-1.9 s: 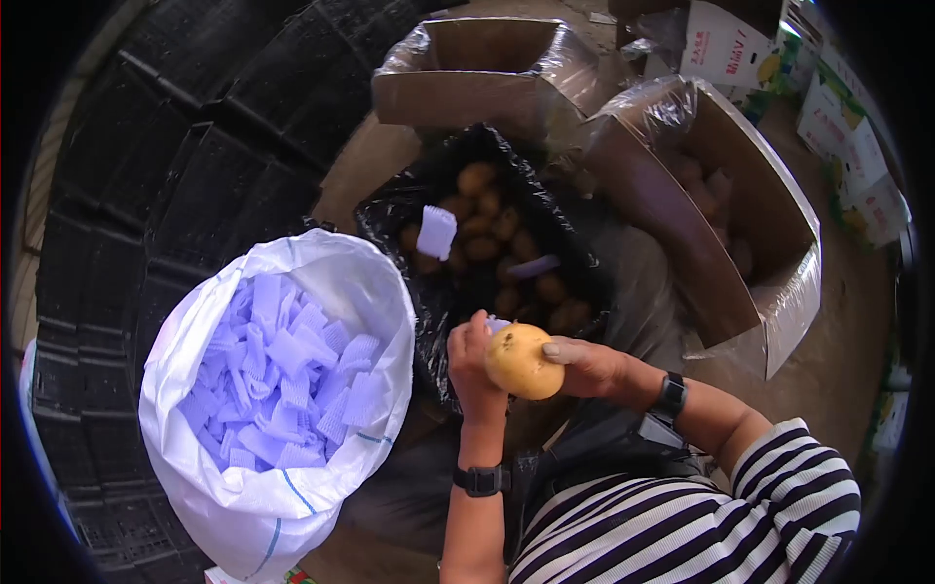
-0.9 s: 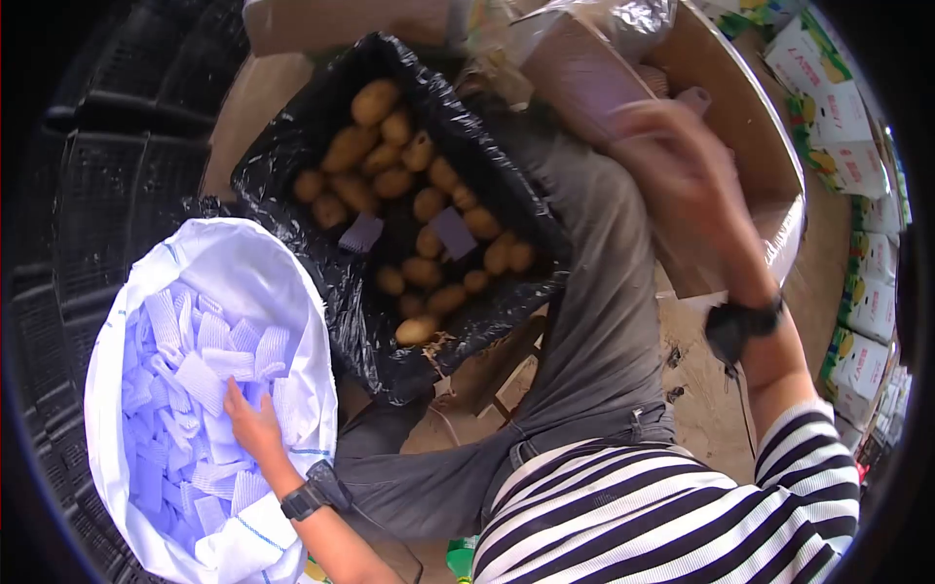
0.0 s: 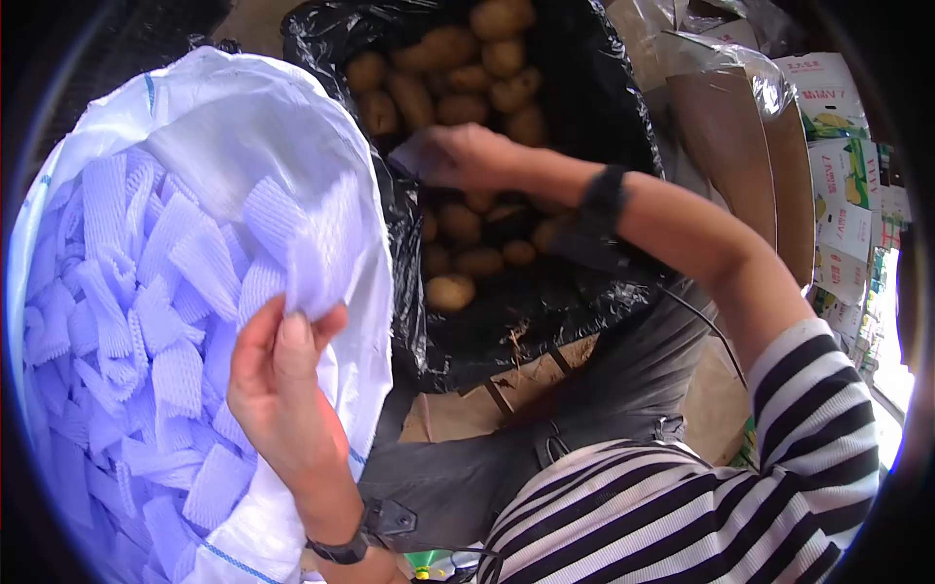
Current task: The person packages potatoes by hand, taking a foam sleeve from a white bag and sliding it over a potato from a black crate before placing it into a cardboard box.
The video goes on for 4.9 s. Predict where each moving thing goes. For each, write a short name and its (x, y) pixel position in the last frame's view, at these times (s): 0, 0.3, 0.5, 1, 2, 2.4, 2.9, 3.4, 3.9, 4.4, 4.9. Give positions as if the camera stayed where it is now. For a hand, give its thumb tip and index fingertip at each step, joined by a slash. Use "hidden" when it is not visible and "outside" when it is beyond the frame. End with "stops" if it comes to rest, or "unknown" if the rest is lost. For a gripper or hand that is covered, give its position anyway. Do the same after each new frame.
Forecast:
yellow potato: hidden hidden (483, 202) (593, 349) hidden hidden hidden hidden hidden hidden hidden
purple foam sleeve: (324, 248) (288, 278) (273, 278) (540, 348) hidden hidden hidden hidden hidden hidden hidden
yellow potato: (450, 292) (450, 292) (450, 292) (449, 293) (446, 295) (630, 371) (763, 390) hidden hidden hidden hidden
purple foam sleeve: hidden hidden hidden hidden (215, 386) (397, 341) (737, 335) hidden hidden hidden hidden
yellow potato: hidden hidden hidden hidden hidden hidden hidden hidden (473, 232) (623, 380) (819, 261)
purple foam sleeve: hidden hidden hidden hidden hidden hidden hidden (255, 307) (228, 292) (578, 377) (820, 261)
left hand: (293, 320)/(287, 290) (280, 350)/(245, 307) (295, 349)/(254, 296) (537, 324)/(537, 308) (213, 392)/(190, 370) (422, 354)/(412, 328) (709, 399)/(737, 386) (262, 335)/(253, 320) (240, 340)/(206, 312) (599, 390)/(589, 370) (317, 296)/(262, 262)
right hand: (435, 193)/(428, 167) (450, 237)/(443, 221) (487, 225)/(475, 193) (634, 356)/(574, 321) (456, 297)/(446, 286) (671, 288)/(575, 284) (734, 352)/(746, 277) (510, 261)/(497, 247) (482, 255)/(472, 228) (664, 379)/(598, 359) (814, 247)/(798, 226)

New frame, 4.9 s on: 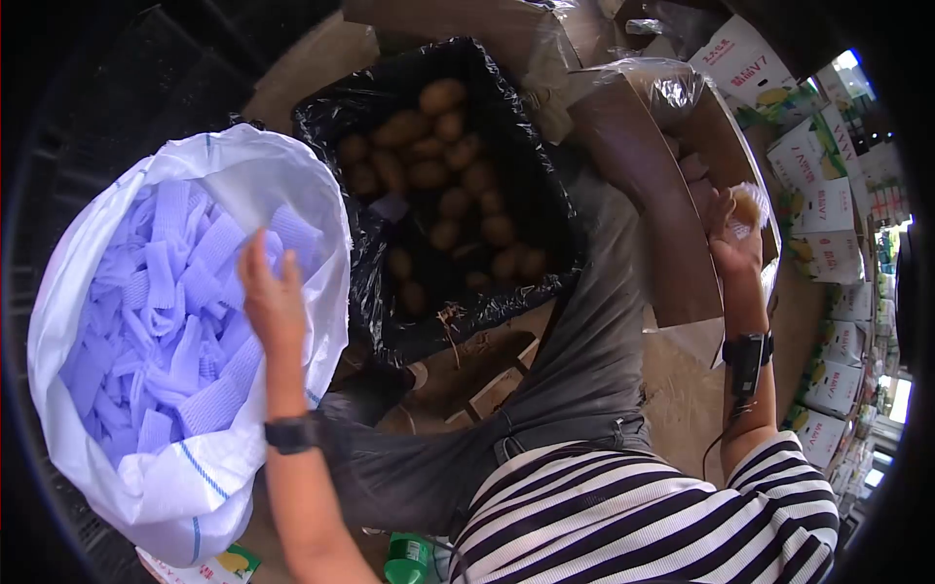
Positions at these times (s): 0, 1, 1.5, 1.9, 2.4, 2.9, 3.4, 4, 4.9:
purple foam sleeve: (387, 207) (387, 207) (387, 207) (387, 207) (387, 207) (387, 207) (403, 207) (429, 244) (382, 302)
yellow potato: hidden hidden (447, 218) (500, 351) (557, 285) hidden hidden hidden hidden
purple foam sleeve: hidden (242, 269) (244, 263) (451, 300) (550, 278) hidden hidden hidden hidden
yellow potato: hidden hidden hidden (490, 229) (490, 229) (490, 229) (484, 244) (471, 275) (446, 343)
left hand: (297, 255)/(271, 234) (239, 280)/(238, 256) (238, 263)/(234, 244) (469, 292)/(464, 289) (566, 309)/(572, 284) (434, 231)/(434, 209) (426, 213)/(424, 208) (407, 260)/(406, 240) (420, 334)/(410, 319)
right hand: (735, 198)/(709, 184) (447, 243)/(449, 227) (450, 234)/(443, 214) (504, 294)/(467, 314) (589, 283)/(556, 278) (559, 156)/(543, 154) (473, 227)/(464, 215) (461, 286)/(451, 255) (491, 338)/(416, 326)

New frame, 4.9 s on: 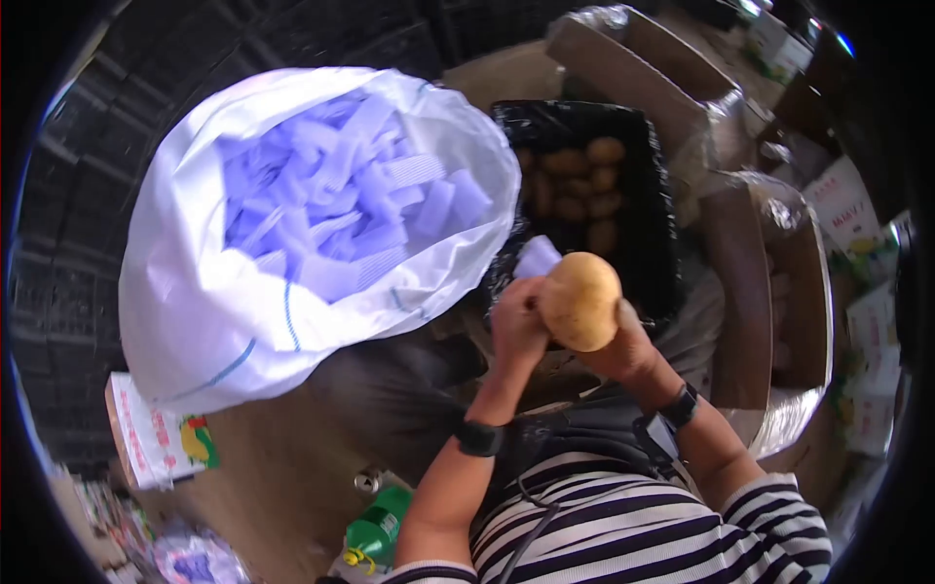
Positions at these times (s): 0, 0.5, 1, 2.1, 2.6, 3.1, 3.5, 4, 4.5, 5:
purple foam sleeve: (536, 260) (572, 287) (735, 304) hidden hidden hidden hidden hidden hidden hidden
yellow potato: (580, 301) (600, 301) (752, 303) hidden hidden hidden hidden hidden hidden hidden
yellow potato: (602, 235) (602, 235) (602, 235) (597, 235) (518, 304) (552, 337) (594, 333) (786, 276) hidden hidden
purple foam sleeve: hidden hidden hidden (382, 248) (480, 265) (499, 298) (574, 309) (786, 276) hidden hidden
yellow potato: hidden hidden hidden hidden (606, 236) (606, 236) (606, 236) (606, 236) (590, 237) (576, 286)
purple foam sleeve: hidden hidden hidden hidden hidden hidden hidden (375, 265) (382, 225) (551, 263)
left hand: (555, 296)/(551, 282) (597, 306)/(609, 287) (508, 229)/(515, 207) (372, 279)/(372, 261) (481, 284)/(467, 259) (500, 318)/(498, 298) (601, 322)/(596, 306) (372, 274)/(362, 253) (383, 249)/(381, 224) (538, 270)/(539, 261)
right hand: (621, 299)/(559, 283) (620, 281)/(597, 278) (774, 310)/(760, 297) (593, 222)/(588, 225) (538, 300)/(501, 297) (591, 339)/(533, 324) (604, 339)/(597, 313) (712, 232)/(687, 223) (582, 239)/(583, 239) (600, 302)/(561, 279)

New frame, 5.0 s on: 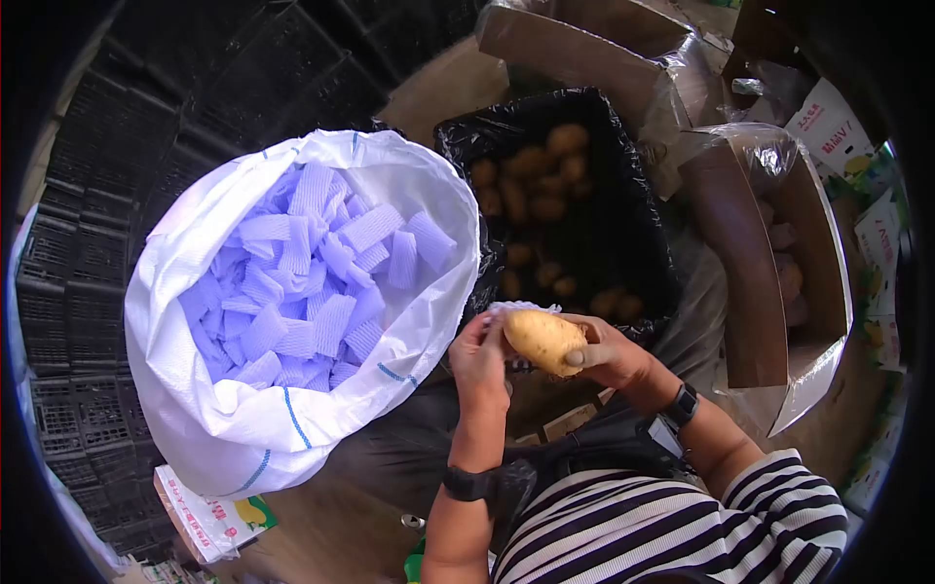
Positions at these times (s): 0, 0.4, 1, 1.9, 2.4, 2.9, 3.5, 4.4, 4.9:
yellow potato: (545, 342) (777, 254) hidden hidden hidden hidden hidden hidden hidden
purple foam sleeve: (519, 312) (767, 243) hidden hidden hidden hidden hidden hidden hidden
large yellow potato: (567, 139) (567, 139) (567, 139) (548, 281) (560, 320) (600, 331) (778, 234) hidden hidden
purple foam sleeve: hidden hidden (403, 231) (494, 257) (510, 279) (583, 293) (776, 227) hidden hidden
left hand: (508, 320)/(509, 309) (452, 275)/(449, 245) (425, 249)/(435, 229) (492, 286)/(486, 261) (496, 307)/(490, 284) (563, 302)/(561, 296) (413, 259)/(420, 238) (405, 255)/(399, 243) (403, 255)/(405, 229)
right hand: (573, 354)/(533, 328) (774, 267)/(776, 247) (564, 171)/(581, 166) (573, 293)/(537, 281) (579, 338)/(548, 317) (621, 322)/(586, 303) (799, 235)/(800, 236) (605, 127)/(603, 121) (558, 162)/(560, 149)

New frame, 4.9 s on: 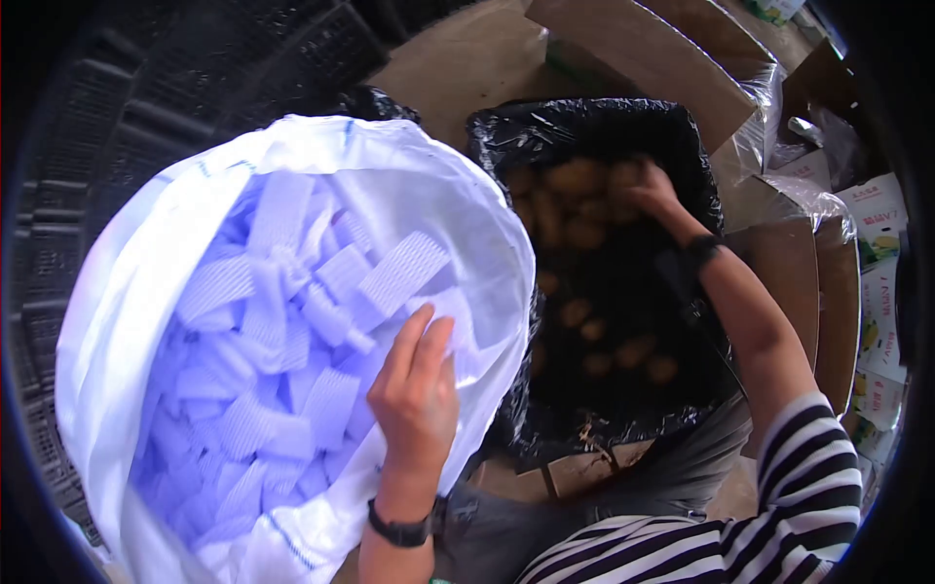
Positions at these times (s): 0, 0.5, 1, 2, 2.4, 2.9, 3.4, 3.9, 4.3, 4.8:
yellow potato: (625, 181) (634, 447) (789, 369) hidden hidden hidden hidden hidden hidden hidden
purple foam sleeve: (446, 328) (563, 389) (793, 372) hidden hidden hidden hidden hidden hidden hidden
blemished potato: (636, 206) (636, 206) (636, 206) (614, 257) (624, 420) (771, 38) hidden hidden hidden hidden
yellow potato: hidden hidden hidden hidden hidden hidden (574, 267) (599, 505) (839, 364) hidden
purple foam sleeve: (402, 273) (402, 273) (402, 273) (426, 328) (531, 419) (344, 420) (405, 339) (566, 456) (838, 355) hidden
left hand: (437, 355)/(445, 323) (588, 403)/(583, 392) (751, 416)/(764, 383) (442, 351)/(428, 323) (527, 428)/(524, 416) (349, 451)/(325, 438) (413, 376)/(404, 349) (558, 468)/(554, 455) (409, 438)/(377, 417) (369, 431)/(322, 421)
right hand: (621, 188)/(623, 169) (686, 429)/(618, 409) (803, 382)/(808, 358) (633, 270)/(607, 254) (678, 419)/(619, 420) (675, 166)/(661, 159) (575, 269)/(565, 272) (629, 522)/(591, 480) (838, 390)/(829, 363) (538, 254)/(542, 237)

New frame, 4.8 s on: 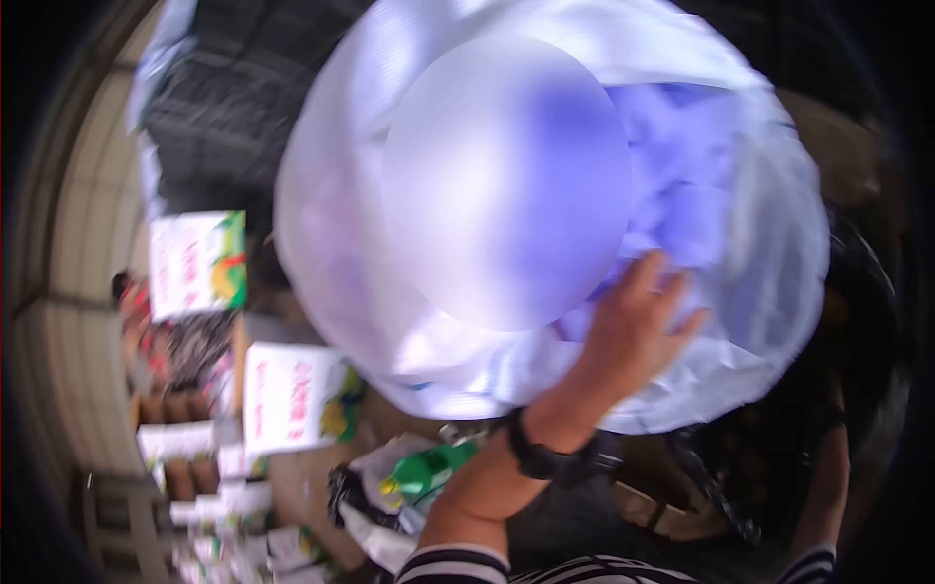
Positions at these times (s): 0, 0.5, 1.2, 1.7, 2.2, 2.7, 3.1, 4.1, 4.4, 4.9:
yellow potato: hidden hidden hidden (758, 495) (767, 513) hidden hidden hidden hidden hidden
purple foam sleeve: hidden (740, 311) (759, 285) (744, 462) (767, 521) hidden hidden hidden hidden hidden
purple foam sleeve: hidden hidden hidden hidden hidden hidden (650, 219) (752, 558) hidden hidden
yellow potato: hidden hidden hidden hidden hidden hidden hidden hidden (827, 356) (797, 290)
left hand: (701, 322)/(686, 278) (735, 337)/(757, 296) (765, 362)/(788, 328) (721, 485)/(726, 483) outside (639, 288)/(670, 262) (671, 287)/(682, 278) outside (671, 334)/(684, 287) (677, 302)/(678, 281)
right hand: (774, 334)/(781, 326) (746, 346)/(744, 340) (801, 369)/(788, 361) (767, 554)/(746, 495) (762, 562)/(771, 534) (836, 495)/(837, 488) (721, 383)/(716, 361) (742, 557)/(759, 536) unknown

